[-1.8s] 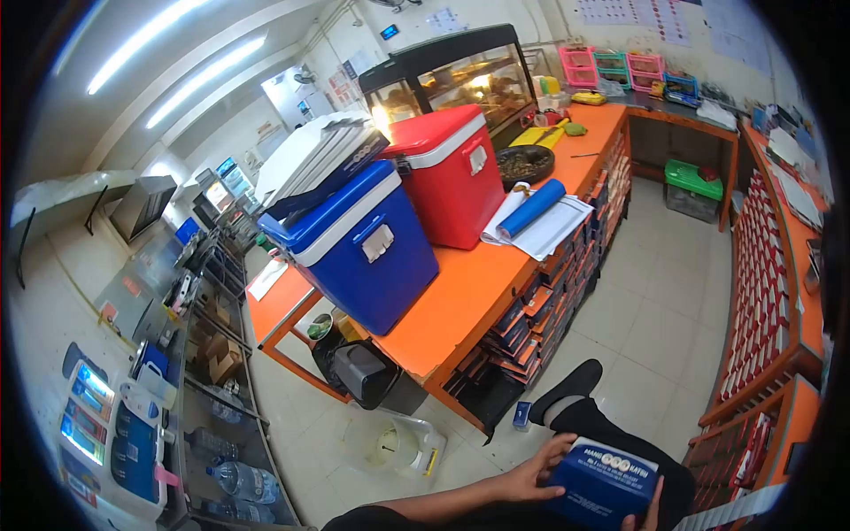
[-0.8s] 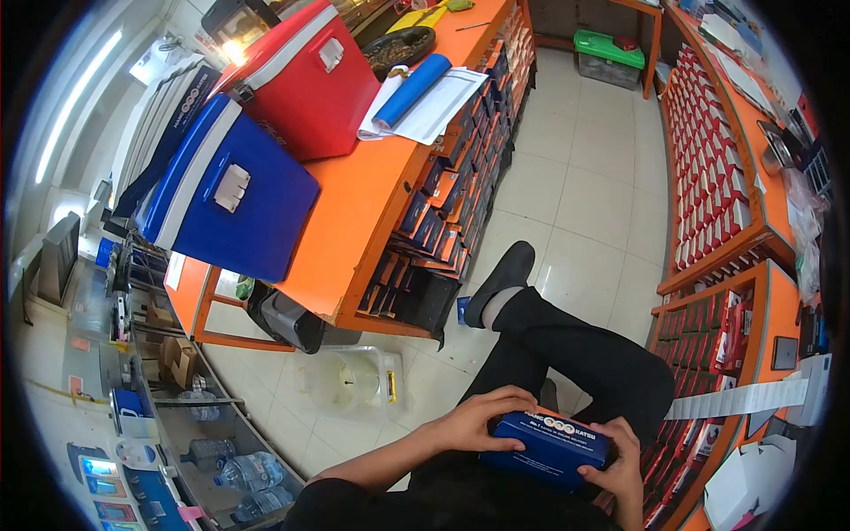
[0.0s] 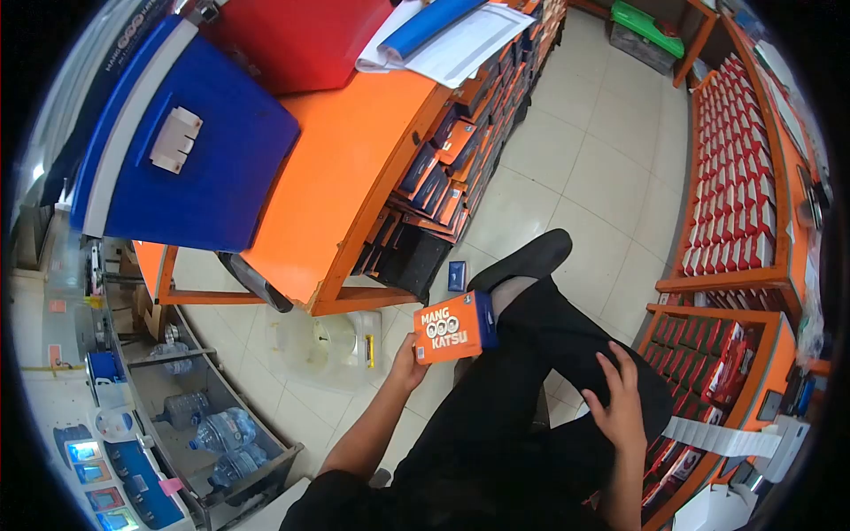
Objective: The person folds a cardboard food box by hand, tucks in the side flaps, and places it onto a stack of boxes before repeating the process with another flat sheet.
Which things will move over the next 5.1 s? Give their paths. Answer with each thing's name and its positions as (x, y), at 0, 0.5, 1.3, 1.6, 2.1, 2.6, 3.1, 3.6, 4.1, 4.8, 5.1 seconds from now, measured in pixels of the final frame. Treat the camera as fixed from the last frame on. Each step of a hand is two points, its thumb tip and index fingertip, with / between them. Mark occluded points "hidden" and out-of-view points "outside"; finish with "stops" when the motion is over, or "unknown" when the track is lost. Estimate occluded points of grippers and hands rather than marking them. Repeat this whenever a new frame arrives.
orange and blue cardboard food box: (454, 328) (443, 274) (425, 252) stops
left hand: (421, 328)/(432, 321) (416, 285)/(424, 283) (431, 258)/(436, 258) (434, 264)/(454, 266) (426, 239)/(438, 223) (374, 223)/(375, 219) (481, 233)/(478, 223) (473, 231)/(465, 221) (479, 251)/(475, 251) (465, 280)/(446, 271) (440, 290)/(426, 282)
right hand: (587, 392)/(602, 354) (615, 381)/(629, 353) (616, 363)/(629, 345) (614, 361)/(629, 344) (615, 361)/(630, 344) (602, 343)/(609, 326) (536, 306)/(543, 282) (543, 305)/(550, 281) (542, 306)/(549, 281) (534, 304)/(540, 283) (536, 301)/(543, 284)

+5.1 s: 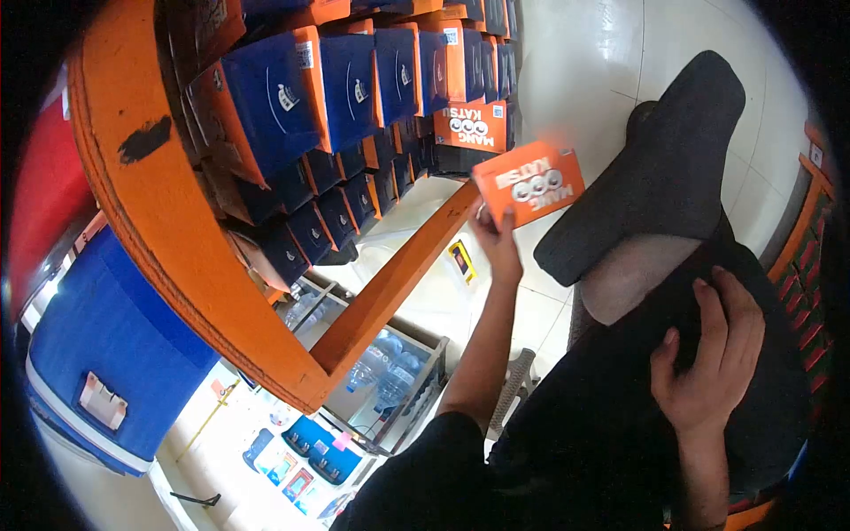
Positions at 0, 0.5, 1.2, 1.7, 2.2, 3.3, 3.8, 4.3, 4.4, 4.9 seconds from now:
orange and blue cardboard food box: (529, 183) (459, 133) (468, 135) (474, 134) (465, 119) hidden hidden hidden hidden hidden
left hand: (509, 201)/(485, 188) (414, 145)/(428, 131) (456, 142)/(464, 139) (475, 145)/(464, 151) (451, 130)/(445, 132) unknown
right hand: (680, 323)/(702, 276) (677, 358)/(708, 313) (670, 391)/(697, 368) (660, 385)/(685, 364) (660, 424)/(685, 400) unknown

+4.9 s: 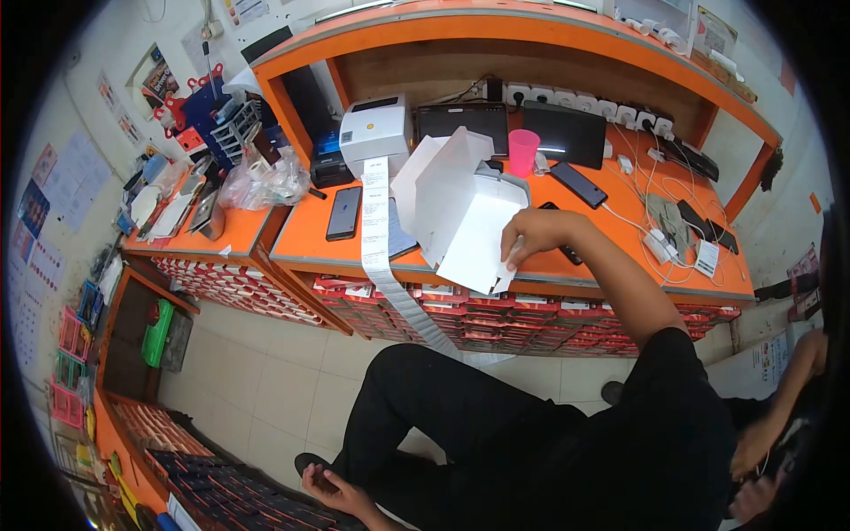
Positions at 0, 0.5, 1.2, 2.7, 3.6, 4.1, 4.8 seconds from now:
blue and white foldable box sheet: (478, 236) (477, 236) (473, 225) (333, 489) (350, 497) (334, 508) (342, 508)
left hand: (324, 471)/(312, 466) (328, 483)/(316, 479) (333, 483)/(318, 480) (385, 514)/(378, 512) (383, 485)/(382, 476) (336, 520)/(322, 504) (360, 502)/(344, 498)
right hand: (514, 268)/(508, 256) (503, 274)/(506, 268) (507, 240)/(507, 235) (359, 497)/(354, 490) (385, 482)/(376, 475) (358, 493)/(345, 477) (369, 502)/(361, 491)

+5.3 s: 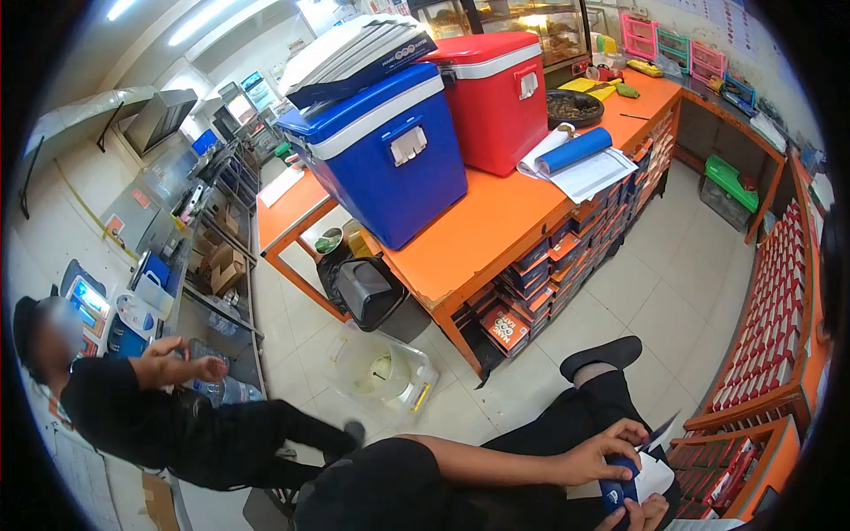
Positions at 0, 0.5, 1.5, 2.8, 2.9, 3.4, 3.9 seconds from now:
blue and white foldable box sheet: (634, 475) (641, 484) (619, 480) (645, 459) (644, 463) stops
left hand: (626, 478)/(633, 469) (621, 469)/(634, 459) (604, 491)/(633, 459) (618, 402)/(619, 415) (620, 406)/(620, 418) (620, 407)/(626, 413) (618, 431)/(626, 402)
right hand: (624, 506)/(630, 501) (654, 507)/(646, 500) (647, 497)/(649, 492) (643, 523)/(689, 490) (633, 525)/(677, 490) (656, 514)/(692, 481) (679, 509)/(691, 477)

